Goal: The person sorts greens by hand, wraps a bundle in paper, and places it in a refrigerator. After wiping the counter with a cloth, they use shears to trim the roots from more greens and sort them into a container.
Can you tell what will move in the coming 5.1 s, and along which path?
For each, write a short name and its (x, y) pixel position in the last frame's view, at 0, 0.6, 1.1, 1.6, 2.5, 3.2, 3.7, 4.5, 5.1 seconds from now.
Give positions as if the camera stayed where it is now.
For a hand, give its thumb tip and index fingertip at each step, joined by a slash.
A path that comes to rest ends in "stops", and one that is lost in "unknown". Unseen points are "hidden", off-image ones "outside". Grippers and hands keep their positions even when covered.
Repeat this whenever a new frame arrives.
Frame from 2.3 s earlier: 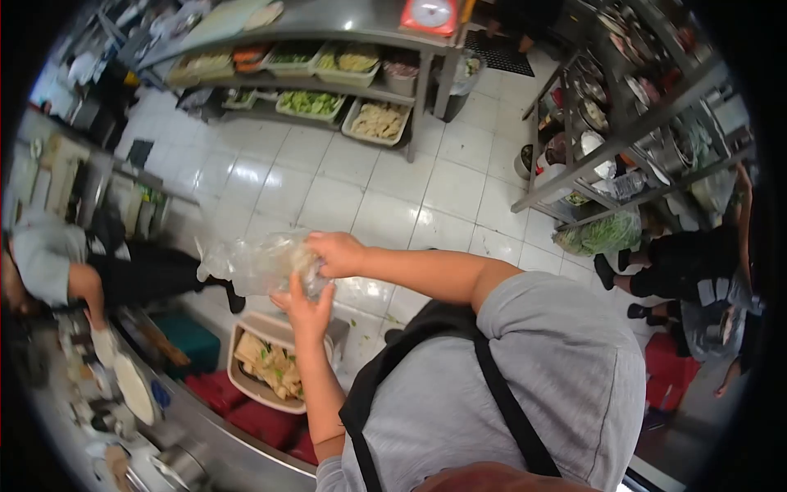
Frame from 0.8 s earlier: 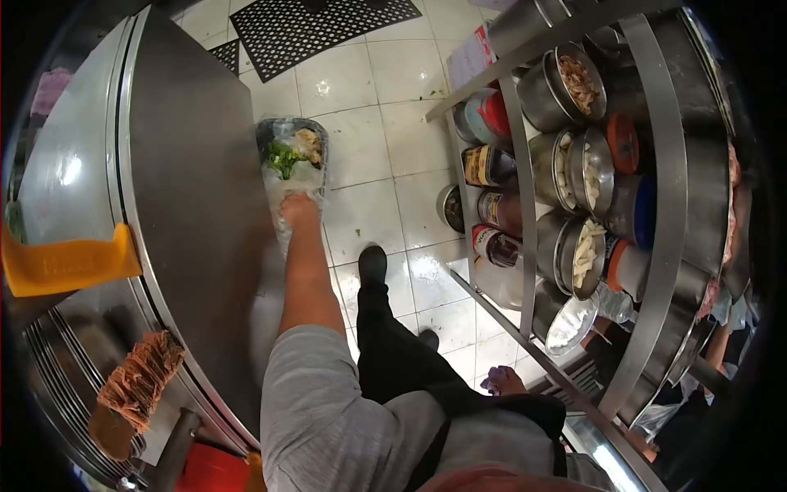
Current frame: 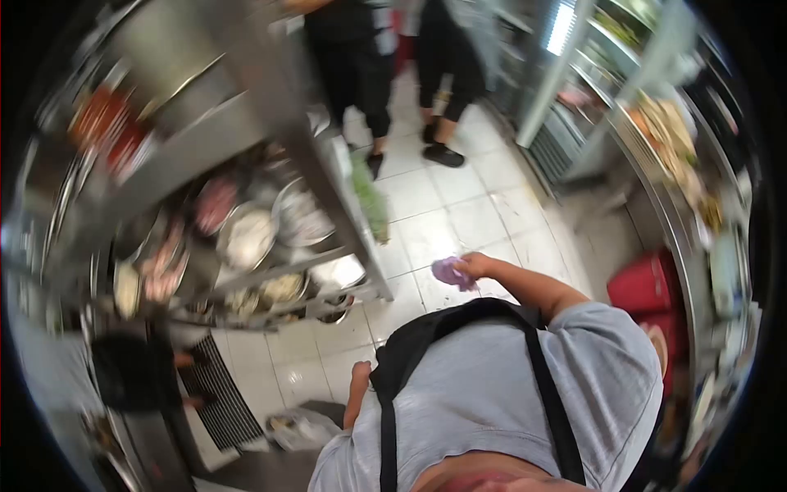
purple cloth: (451, 272) (576, 269) (695, 234) (666, 204) (691, 245) (709, 327) (701, 368) (704, 350) (704, 350)
left hand: (375, 368)/(369, 365) (422, 286)/(415, 282) (572, 243)/(567, 236) (594, 216)/(589, 214) (676, 228)/(678, 231) (703, 272)/(705, 267) (700, 273)/(703, 269) (725, 202)/(725, 194) (722, 200)/(719, 197)
right hand: (452, 268)/(458, 273) (598, 265)/(591, 257) (696, 234)/(695, 230) (668, 195)/(673, 196) (691, 229)/(694, 232) (708, 315)/(711, 315) (702, 359)/(701, 364) (697, 312)/(702, 317) (699, 310)/(704, 315)

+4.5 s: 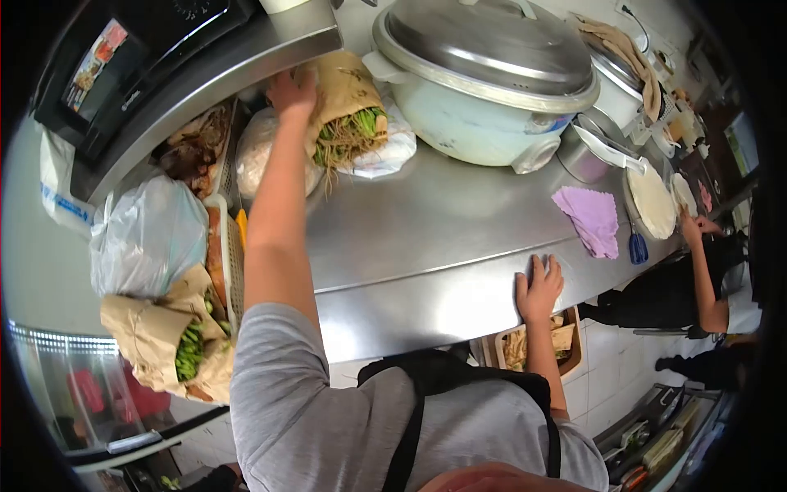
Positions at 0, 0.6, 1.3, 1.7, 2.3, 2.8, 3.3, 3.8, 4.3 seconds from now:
bundle of greens in brown paper: (344, 108) (349, 135) (442, 232) (440, 230) (442, 228) stops
blue-handled shears: (636, 242) (636, 242) (636, 242) (633, 241) (618, 283) (539, 341) (510, 300) (507, 290) (494, 265)
left hand: (312, 72)/(294, 62) (314, 62)/(308, 65) (423, 170)/(409, 179) (418, 168)/(405, 171) (489, 290)/(480, 270) (482, 283)/(479, 279) (478, 284)/(476, 283) (478, 286)/(475, 282) (450, 262)/(448, 255)
right hand: (523, 276)/(540, 257) (523, 273)/(539, 255) (615, 248)/(628, 240) (629, 252)/(633, 250) (615, 287)/(618, 293) (549, 355)/(527, 348) (503, 308)/(511, 317) (496, 297)/(508, 305) (483, 274)/(497, 282)

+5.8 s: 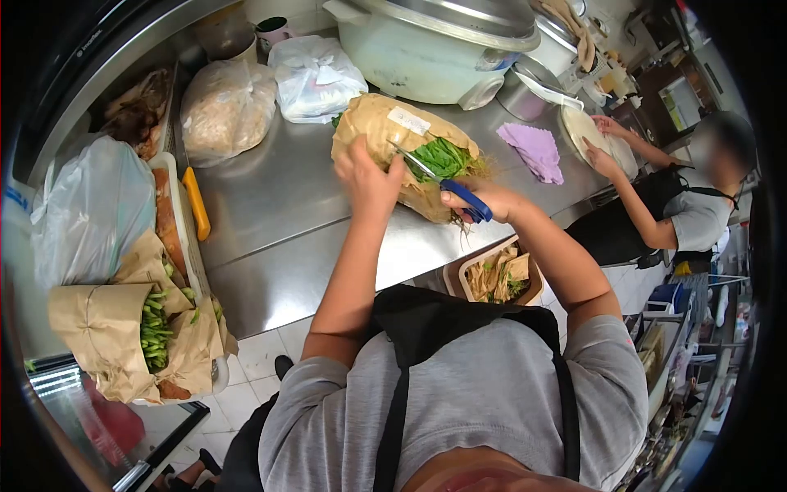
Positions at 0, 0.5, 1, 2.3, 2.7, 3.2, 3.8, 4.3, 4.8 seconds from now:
bundle of greens in brown paper: (406, 153) (413, 144) (412, 141) (410, 151) (403, 154) (433, 142) (452, 164) (448, 167) (453, 157)
blue-handled shears: (449, 188) (437, 170) (412, 136) (510, 159) stops
left hand: (391, 159)/(360, 138) (398, 150)/(358, 126) (399, 147)/(364, 122) (352, 145)/(358, 137) (359, 157)/(383, 145) (418, 166)/(444, 160) (446, 120)/(442, 92) (433, 83)/(418, 66) (467, 230)/(470, 211)
right hand: (438, 193)/(456, 207) (416, 171)/(441, 180) (397, 123)/(419, 152) (397, 143)/(405, 98) (399, 145)/(406, 90) (456, 164)/(474, 116) (458, 240)/(455, 216) (475, 233)/(486, 214) (474, 220)/(474, 213)

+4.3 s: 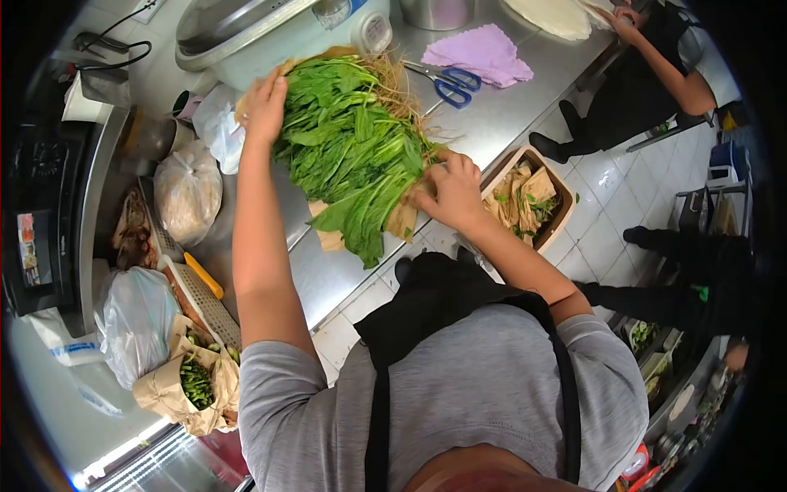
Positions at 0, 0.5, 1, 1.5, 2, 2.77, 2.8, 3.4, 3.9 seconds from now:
blue-handled shears: (448, 82) (448, 82) (448, 82) (448, 82) (448, 82) (448, 82) (448, 82) (448, 82) (483, 121)
single leafy green plant: hidden hidden hidden (419, 175) (408, 193) (565, 200) (566, 203) (499, 192) (483, 215)
small wilted leaf scrap: hidden hidden (483, 125) (430, 138) (574, 151) hidden hidden hidden hidden
left hand: (285, 83)/(272, 73) (395, 206)/(388, 185) (397, 194)/(389, 182) (404, 178)/(386, 156) (351, 137)/(360, 104) (516, 156)/(523, 129) (515, 158)/(524, 135) (448, 132)/(446, 127) (466, 185)/(465, 176)
right hand: (417, 198)/(425, 169) (415, 182)/(411, 174) (479, 119)/(470, 124) (420, 150)/(417, 144) (571, 156)/(566, 154) (520, 152)/(517, 148) (528, 146)/(524, 142) (522, 122)/(517, 111) (496, 128)/(501, 125)

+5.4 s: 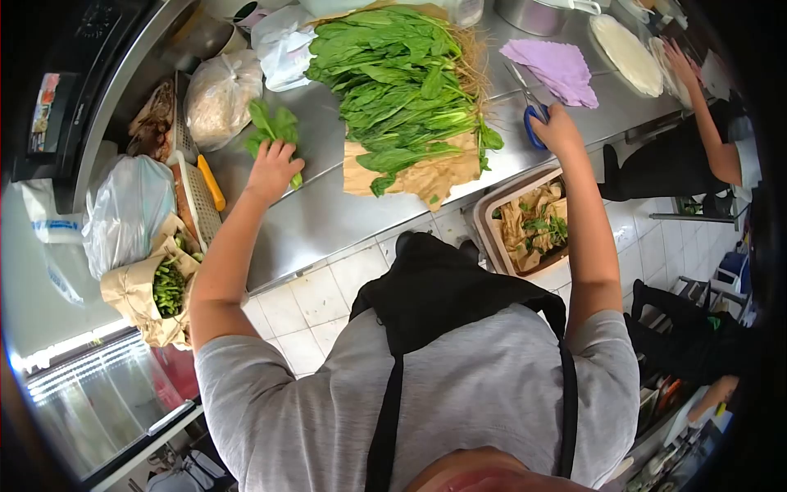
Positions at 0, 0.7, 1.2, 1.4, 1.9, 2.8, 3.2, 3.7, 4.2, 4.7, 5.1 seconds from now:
handful of leafy greens with roots: hidden (425, 140) (357, 122) (294, 131) (373, 77) (388, 88) (385, 82) (406, 82) (346, 102) (408, 169) (440, 193)
wilted green sprig: hidden hidden hidden hidden (437, 107) (577, 216) (568, 229) hidden hidden hidden hidden
left hand: (289, 170)/(298, 164) (418, 119)/(427, 107) (364, 86)/(365, 89) (283, 97)/(290, 95) (405, 71)/(408, 56) (408, 76)/(410, 73) (370, 32)/(381, 28) (394, 34)/(412, 27) (276, 64)/(293, 49) (403, 103)/(427, 84) (478, 166)/(477, 166)
right hand: (532, 120)/(549, 118) (458, 125)/(456, 113) (474, 111)/(471, 89) (467, 127)/(465, 112) (460, 79)/(455, 73) (605, 195)/(608, 190) (585, 209)/(589, 200) (437, 114)/(448, 68) (487, 78)/(483, 73) (409, 122)/(419, 120) (549, 134)/(556, 135)

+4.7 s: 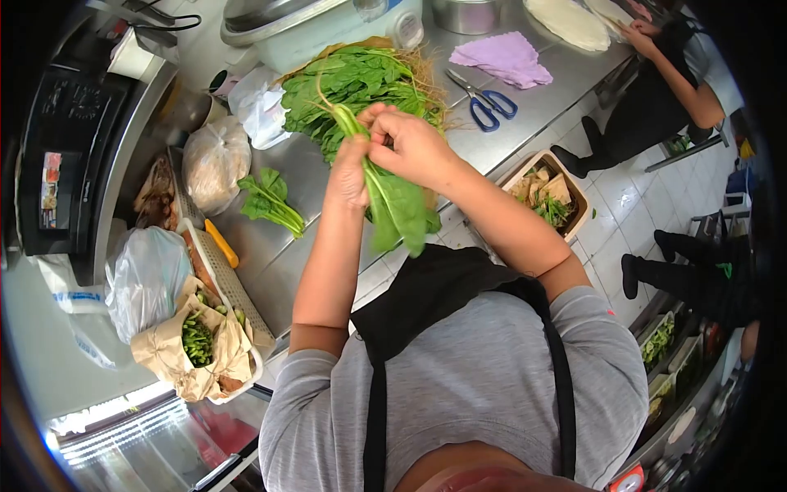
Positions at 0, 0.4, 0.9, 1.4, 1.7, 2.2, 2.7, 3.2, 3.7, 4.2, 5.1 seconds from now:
handful of leafy greens with roots: (384, 184) (421, 201) (405, 194) (375, 191) (430, 167) (423, 157) (365, 173) (403, 154) (484, 143) (491, 137) (486, 166)
loose green leaf: hidden hidden hidden (453, 144) (517, 143) hidden hidden hidden hidden hidden hidden
left hand: (363, 130)/(381, 108) (448, 167)/(448, 168) (420, 155)/(420, 156) (385, 143)/(386, 139) (451, 118)/(451, 111) (443, 105)/(444, 102) (370, 118)/(373, 112) (420, 97)/(420, 90) (498, 90)/(497, 92) (471, 83)/(476, 88) (481, 139)/(497, 132)
right hand: (374, 145)/(382, 141) (502, 118)/(509, 117) (457, 133)/(470, 140) (472, 126)/(475, 129) (534, 124)/(531, 120) (559, 170)/(555, 161) (451, 144)/(445, 137) (526, 99)/(532, 97) (535, 96)/(534, 86) (547, 115)/(547, 115) (557, 139)/(556, 130)

